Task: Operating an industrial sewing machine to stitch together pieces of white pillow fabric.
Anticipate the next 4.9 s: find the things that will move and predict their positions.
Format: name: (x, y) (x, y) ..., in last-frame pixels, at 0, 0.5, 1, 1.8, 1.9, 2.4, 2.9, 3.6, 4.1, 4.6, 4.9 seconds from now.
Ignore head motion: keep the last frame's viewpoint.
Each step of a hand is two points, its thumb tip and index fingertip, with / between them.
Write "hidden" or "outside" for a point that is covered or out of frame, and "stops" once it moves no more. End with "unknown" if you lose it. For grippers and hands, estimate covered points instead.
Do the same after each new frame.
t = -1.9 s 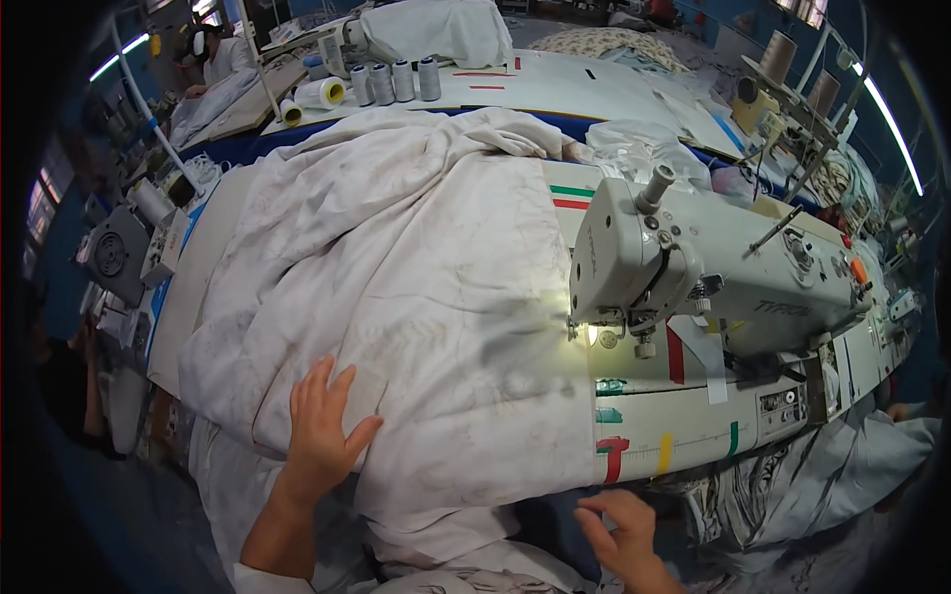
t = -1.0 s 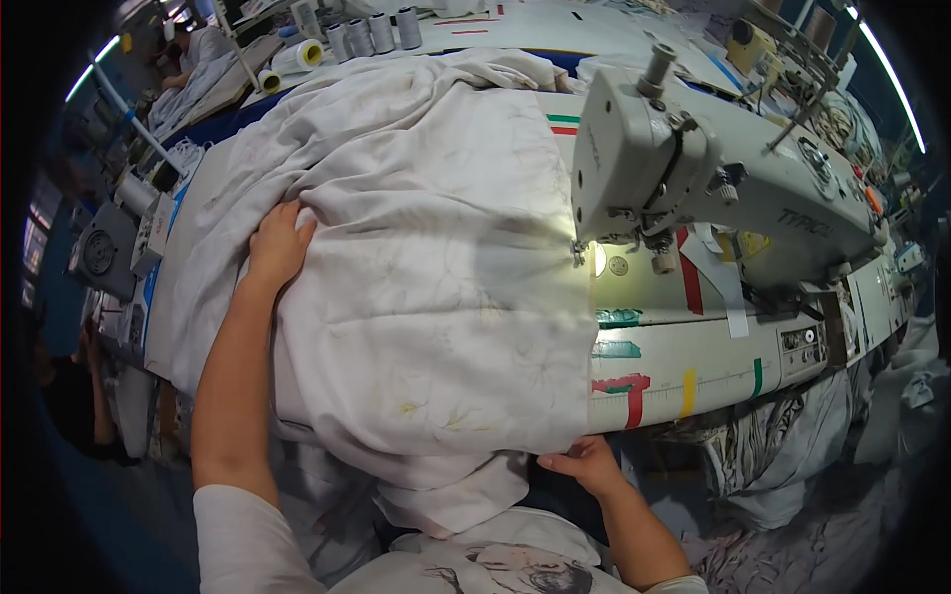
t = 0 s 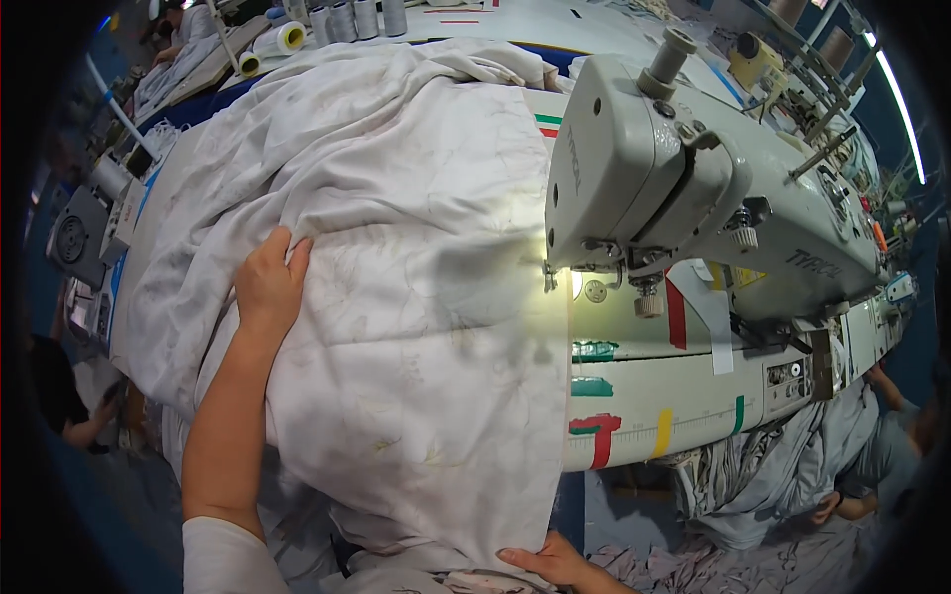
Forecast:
large white pillow fabric: (379, 290) (399, 256) (357, 238) (313, 314) (311, 315) (311, 389) (299, 471) (357, 312) (366, 282) (393, 230) (410, 199)
left hand: (306, 241)/(284, 254) (339, 157)/(323, 162) (361, 164)/(342, 132) (495, 560)/(481, 523) (500, 562)/(483, 522) (434, 589)/(429, 588) (551, 537)/(569, 502) (294, 536)/(291, 488) (273, 271)/(259, 273) (318, 164)/(301, 172) (350, 110)/(334, 105)
right hand: (504, 553)/(497, 539) (499, 515)/(492, 497) (480, 534)/(474, 517) (450, 584)/(449, 581) (448, 586)/(447, 582) (497, 569)/(504, 554) outside (506, 580)/(495, 574) (520, 576)/(510, 567) (542, 522)/(530, 514) (552, 451)/(536, 441)

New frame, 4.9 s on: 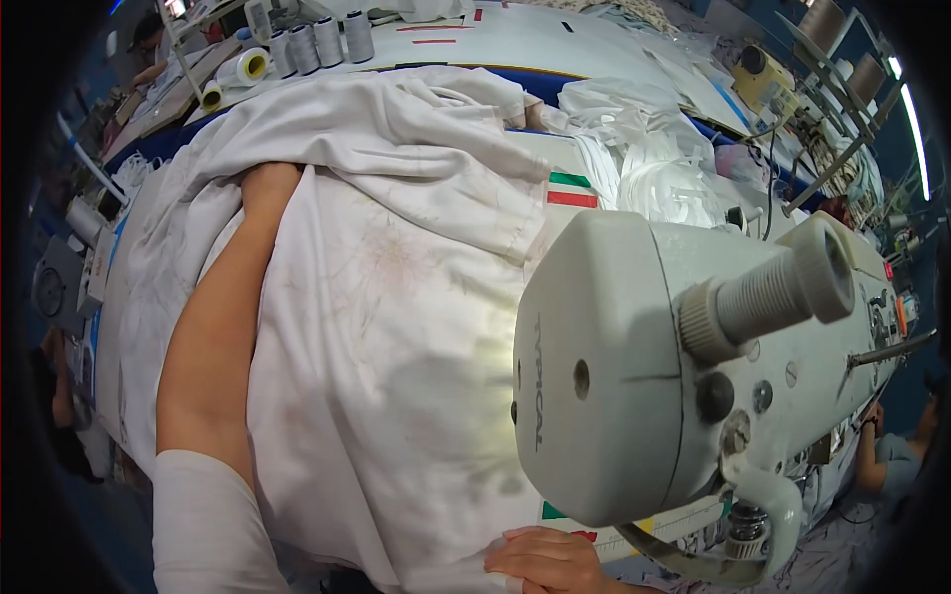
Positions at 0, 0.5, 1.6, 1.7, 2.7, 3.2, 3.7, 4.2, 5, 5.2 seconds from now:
large white pillow fabric: (357, 290) (359, 294) (334, 352) (335, 352) (338, 369) (340, 331) (328, 292) (328, 262) (321, 269) (325, 275)
left hand: (303, 157)/(287, 150) (293, 319)/(269, 246) (469, 539)/(489, 533) (468, 540)/(487, 533) (486, 557)/(496, 549) (470, 568)/(499, 545) (476, 523)/(504, 494) (485, 468)/(484, 454) (481, 466)/(497, 437) (477, 470)/(506, 433)
right hand: (511, 577)/(496, 567) (511, 535)/(502, 517) (515, 558)/(528, 551) (514, 555)/(523, 546) (490, 571)/(502, 557) (505, 577)/(507, 570) (512, 532)/(519, 506) (513, 494)/(517, 470) (579, 464)/(592, 427) (649, 413)/(647, 379)

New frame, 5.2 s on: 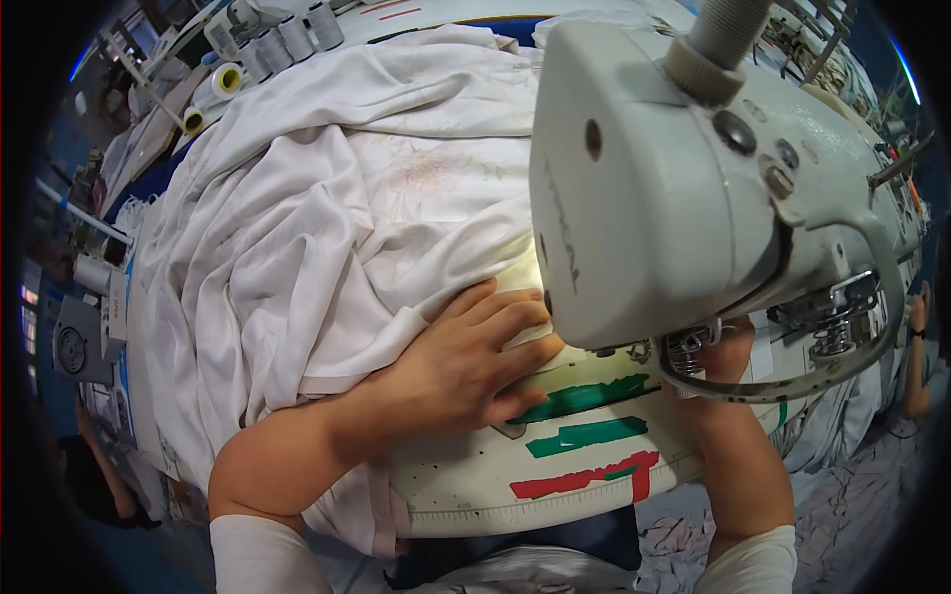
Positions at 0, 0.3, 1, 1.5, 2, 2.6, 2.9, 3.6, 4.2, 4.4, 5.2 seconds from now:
large white pillow fabric: (342, 223) (333, 228) (348, 229) (349, 231) (338, 217) (344, 200) (329, 196) (338, 195) (343, 203) (332, 209) (341, 204)
narrow white ribbon tie: hidden hidden hidden (559, 489) hidden hidden hidden hidden hidden hidden (518, 292)
left hand: (529, 400)/(552, 352) (532, 421)/(564, 367) (529, 430)/(562, 379) (540, 482)/(588, 448) (505, 369)/(529, 347) (508, 358)/(508, 349) (509, 359)/(520, 348) (516, 346)/(520, 334) (515, 332)/(531, 308) (517, 337)/(533, 311) (517, 366)/(535, 339)
right hand: (691, 308)/(681, 275) (671, 300)/(672, 260) (715, 253)/(719, 243) (596, 489)/(598, 485) (659, 360)/(664, 322) (640, 374)/(645, 359) (652, 364)/(657, 346) (649, 366)/(660, 316) (665, 335)/(680, 292) (679, 314)/(687, 274) (719, 340)/(714, 303)

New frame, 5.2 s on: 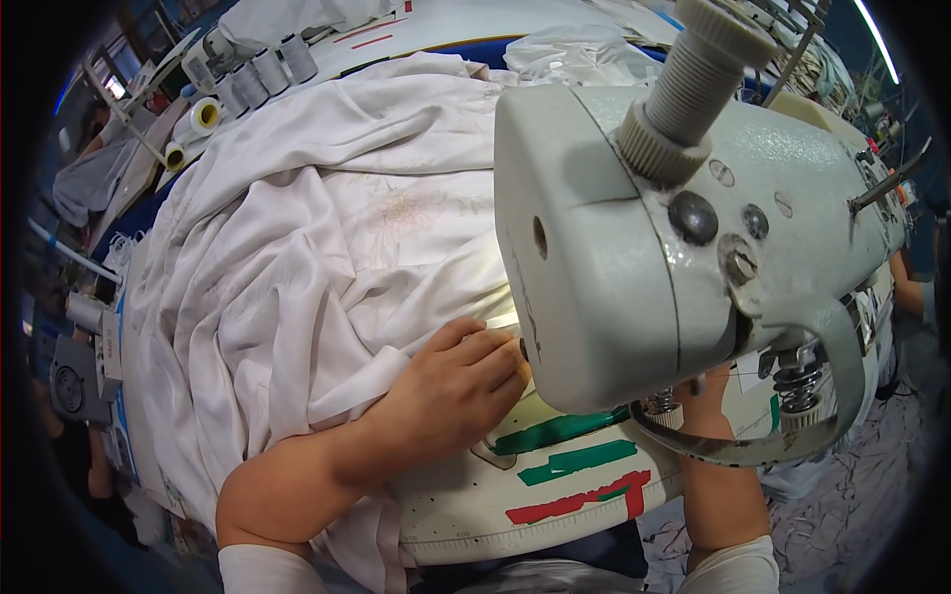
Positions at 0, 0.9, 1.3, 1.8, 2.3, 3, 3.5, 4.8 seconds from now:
large white pillow fabric: (319, 252) (322, 263) (291, 401) (310, 388) (286, 417) (313, 415) (326, 499) (326, 506)
narrow white ribbon tie: (502, 322) (454, 354) stops
left hand: (504, 398)/(520, 371) (292, 307)/(292, 248) outside (210, 348)/(189, 324) (513, 453)/(526, 396) (487, 417)/(487, 354) (343, 521)/(315, 484) (498, 572)/(504, 557)
right hand: (707, 353)/(700, 316) (621, 390)/(622, 390) outside/(475, 543) outside/(525, 564) (528, 573)/(517, 540) outside/(528, 583) outside outside

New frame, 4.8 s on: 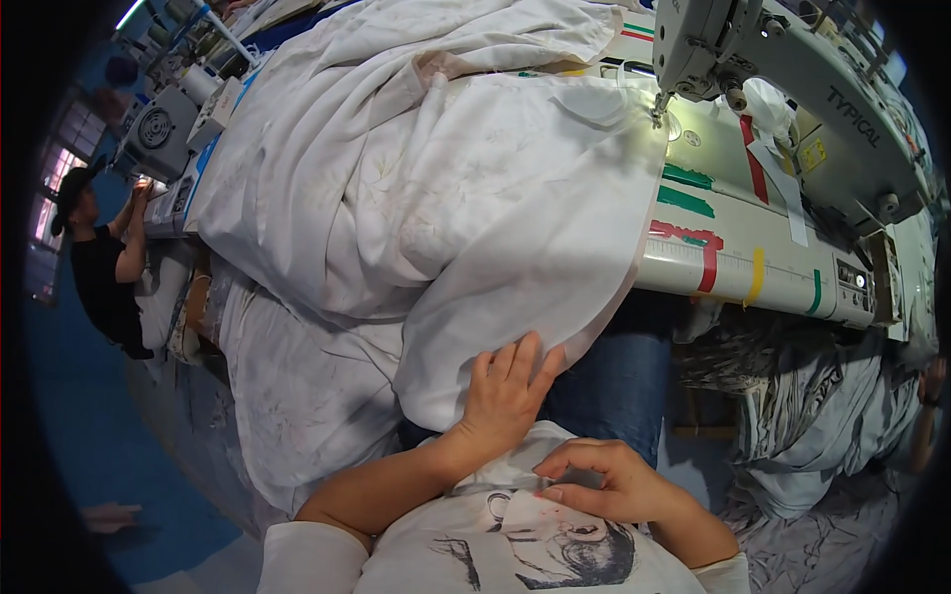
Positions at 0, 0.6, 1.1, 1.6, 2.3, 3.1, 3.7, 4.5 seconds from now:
large white pillow fabric: (431, 193) (394, 170) (427, 147) (462, 132) (523, 64) (500, 95) (419, 166) (346, 65)
narrow white ribbon tie: (591, 122) (591, 122) (591, 122) (614, 78) hidden hidden hidden hidden
left hand: (532, 385)/(554, 350) (425, 382)/(426, 378) (499, 505)/(493, 505) (614, 94)/(611, 67) (630, 53)/(622, 49) (580, 58)/(594, 27) (500, 351)/(490, 338) (331, 290)/(370, 218)
right hand: (551, 497)/(540, 474) (568, 487)/(559, 467) (568, 408)/(540, 372) (610, 442)/(606, 423) (665, 295)/(650, 291) (634, 291)/(619, 258) (602, 273)/(585, 254) (582, 320)/(584, 274)

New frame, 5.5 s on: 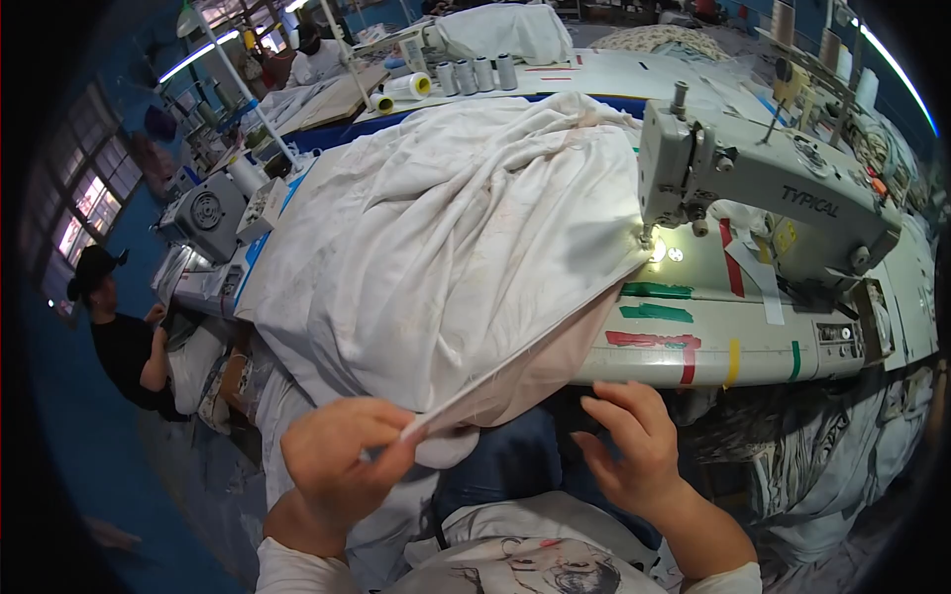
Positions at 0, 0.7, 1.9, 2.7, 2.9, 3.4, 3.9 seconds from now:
large white pillow fabric: (453, 267) (509, 271) (539, 217) (455, 271) (448, 284) (428, 267) (384, 260)
left hand: (411, 437)/(406, 434) (470, 251)/(460, 242) (496, 125)/(482, 114) (448, 432)/(451, 442) (420, 450)/(443, 468) (384, 328)/(409, 355) (440, 376)/(419, 362)
right hand: (582, 440)/(586, 412) (614, 499)/(607, 489) (639, 336)/(625, 323) (615, 364)/(604, 348) (591, 354)/(575, 328) (473, 383)/(457, 372) (434, 247)/(426, 235)

